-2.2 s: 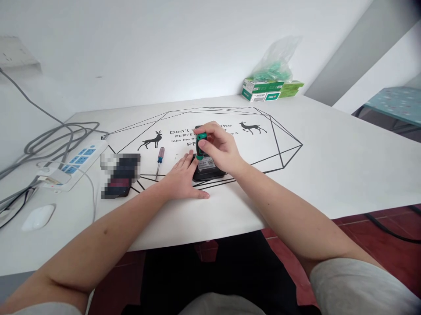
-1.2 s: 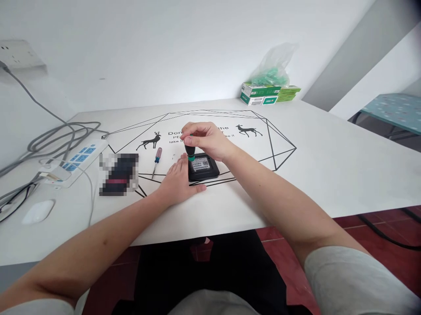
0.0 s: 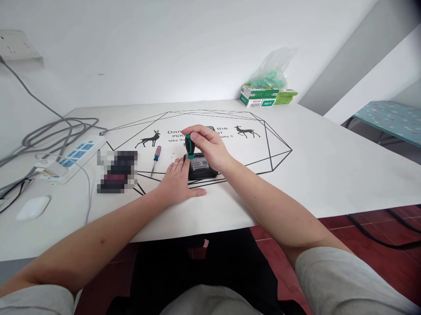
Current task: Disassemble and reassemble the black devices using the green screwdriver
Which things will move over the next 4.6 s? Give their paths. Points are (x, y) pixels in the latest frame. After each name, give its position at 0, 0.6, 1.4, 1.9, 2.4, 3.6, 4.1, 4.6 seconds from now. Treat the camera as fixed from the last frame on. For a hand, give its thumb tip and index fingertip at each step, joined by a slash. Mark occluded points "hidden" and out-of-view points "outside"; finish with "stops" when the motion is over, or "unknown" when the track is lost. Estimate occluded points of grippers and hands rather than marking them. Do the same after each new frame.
left hand: (206, 191)/(190, 159) (204, 190)/(192, 158) (203, 190)/(195, 156) (198, 179)/(192, 153) (201, 179)/(194, 149) (198, 179)/(197, 158) (198, 178)/(196, 156) unknown
right hand: (188, 134)/(182, 133) (189, 133)/(182, 133) (186, 139)/(184, 133) (184, 142)/(183, 133) (183, 147)/(180, 133) (192, 141)/(186, 130) (193, 140)/(185, 131) (188, 143)/(189, 124)

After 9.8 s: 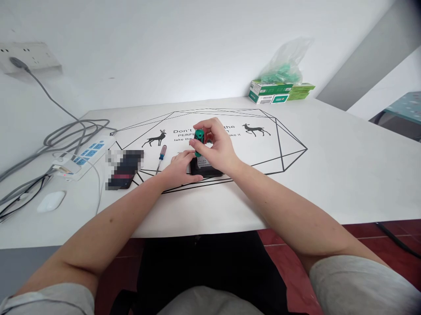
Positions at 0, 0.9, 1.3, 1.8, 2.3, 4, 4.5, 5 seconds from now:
green and black screwdriver: (199, 147) (196, 147) (198, 147) (198, 146) (199, 144) (226, 123) (238, 141) (234, 140)
left hand: (203, 178)/(202, 156) (203, 178)/(202, 156) (202, 178)/(202, 158) (203, 177)/(203, 155) (203, 178)/(202, 156) (175, 152)/(176, 155) (175, 157)/(178, 158) (186, 162)/(179, 151)
right hand: (191, 141)/(192, 129) (191, 143)/(189, 130) (196, 142)/(191, 128) (196, 143)/(193, 124) (198, 141)/(196, 121) (228, 116)/(236, 106) (234, 131)/(237, 129) (233, 132)/(235, 131)

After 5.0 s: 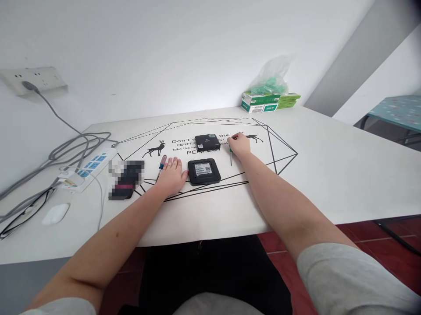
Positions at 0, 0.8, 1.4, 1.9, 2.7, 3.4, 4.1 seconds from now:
small red and blue screwdriver: (162, 165) (163, 162) (160, 142) (169, 146) (177, 146) (166, 155) (169, 156)
left hand: (186, 170)/(179, 160) (167, 160)/(162, 162) (158, 130)/(159, 137) (170, 139)/(167, 144) (184, 147)/(171, 131) (176, 153)/(157, 146) (180, 158)/(164, 147)
right hand: (229, 140)/(231, 139) (225, 143)/(226, 141) (214, 145)/(215, 144) (198, 187)/(186, 162) (196, 187)/(186, 162) (196, 187)/(186, 161) (200, 189)/(187, 162)

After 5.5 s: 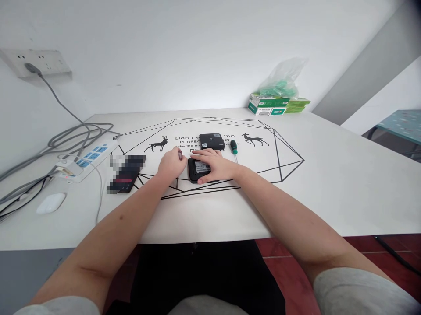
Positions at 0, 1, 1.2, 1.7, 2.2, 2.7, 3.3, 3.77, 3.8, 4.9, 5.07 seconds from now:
small red and blue screwdriver: (180, 156) (168, 162) stops
black device cover with label: (203, 168) (207, 166) (207, 166) (210, 160) (211, 162) (203, 181) (206, 190) (202, 189) stops
black device case shell: (201, 178) (206, 174) (207, 174) (210, 175) (203, 171) (195, 165) (197, 164) stops
green circuit board: hidden hidden hidden (209, 173) (202, 167) (194, 163) (197, 161) stops
left hand: (183, 158)/(182, 155) (203, 183)/(200, 152) (203, 184)/(200, 150) (202, 183)/(197, 146) (199, 180)/(197, 165) (192, 177)/(188, 163) (193, 174)/(188, 161) (192, 174)/(189, 161) (192, 175)/(189, 161) (193, 171)/(189, 160) (191, 166)/(190, 157)
right hand: (195, 184)/(188, 158) (203, 180)/(198, 163) (202, 180)/(201, 162) (203, 170)/(202, 151) (214, 152)/(199, 146) (213, 183)/(207, 168) (219, 198)/(201, 180) (202, 173)/(202, 169) (201, 173)/(200, 170) (190, 162)/(189, 162) (190, 161)/(190, 161)

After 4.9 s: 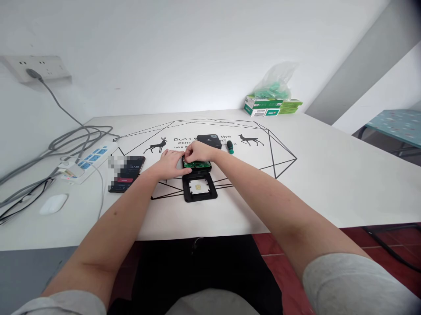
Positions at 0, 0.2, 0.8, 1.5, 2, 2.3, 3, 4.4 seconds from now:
green and black screwdriver: (231, 151) (231, 151) (231, 151) (231, 151) (231, 151) (231, 151) (233, 152) (217, 148)
green circuit board: (197, 163) (197, 162) (200, 158) (224, 152) (223, 159) stops
left hand: (191, 171)/(187, 161) (189, 166)/(189, 157) (188, 160)/(191, 158) (191, 172)/(190, 159) (186, 171)/(189, 170) (191, 175)/(189, 171) (191, 171)/(190, 172) (196, 190)/(194, 182)
right hand: (188, 162)/(187, 162) (188, 161)/(188, 161) (205, 154)/(206, 152) (229, 150)/(226, 142) (229, 156)/(226, 152) (227, 153)/(230, 151) (227, 152)/(231, 153) (211, 142)/(214, 131)

